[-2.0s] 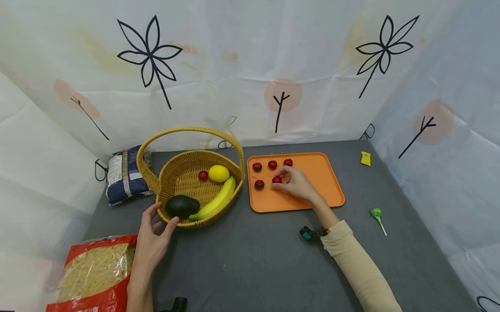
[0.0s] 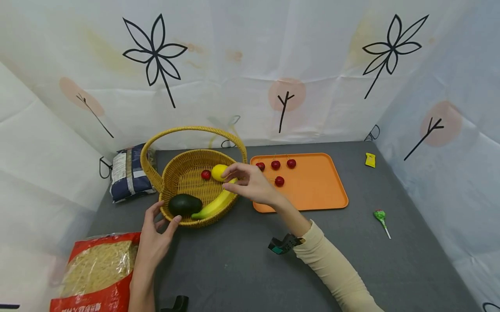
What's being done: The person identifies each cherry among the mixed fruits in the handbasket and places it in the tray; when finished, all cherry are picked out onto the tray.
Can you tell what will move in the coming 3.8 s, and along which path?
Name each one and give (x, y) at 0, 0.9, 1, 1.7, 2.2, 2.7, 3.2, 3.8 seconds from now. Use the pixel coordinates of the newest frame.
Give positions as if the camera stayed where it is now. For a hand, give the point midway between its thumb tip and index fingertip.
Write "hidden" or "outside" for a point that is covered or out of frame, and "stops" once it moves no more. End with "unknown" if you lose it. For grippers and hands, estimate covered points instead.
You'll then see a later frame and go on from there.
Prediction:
red cherry: (205, 175) (195, 175) (192, 176) (188, 178) (188, 175) (209, 174) (265, 171) (295, 174)
right hand: (223, 183) (183, 177) (184, 176) (184, 179) (182, 178) (204, 178) (260, 177) (292, 174)

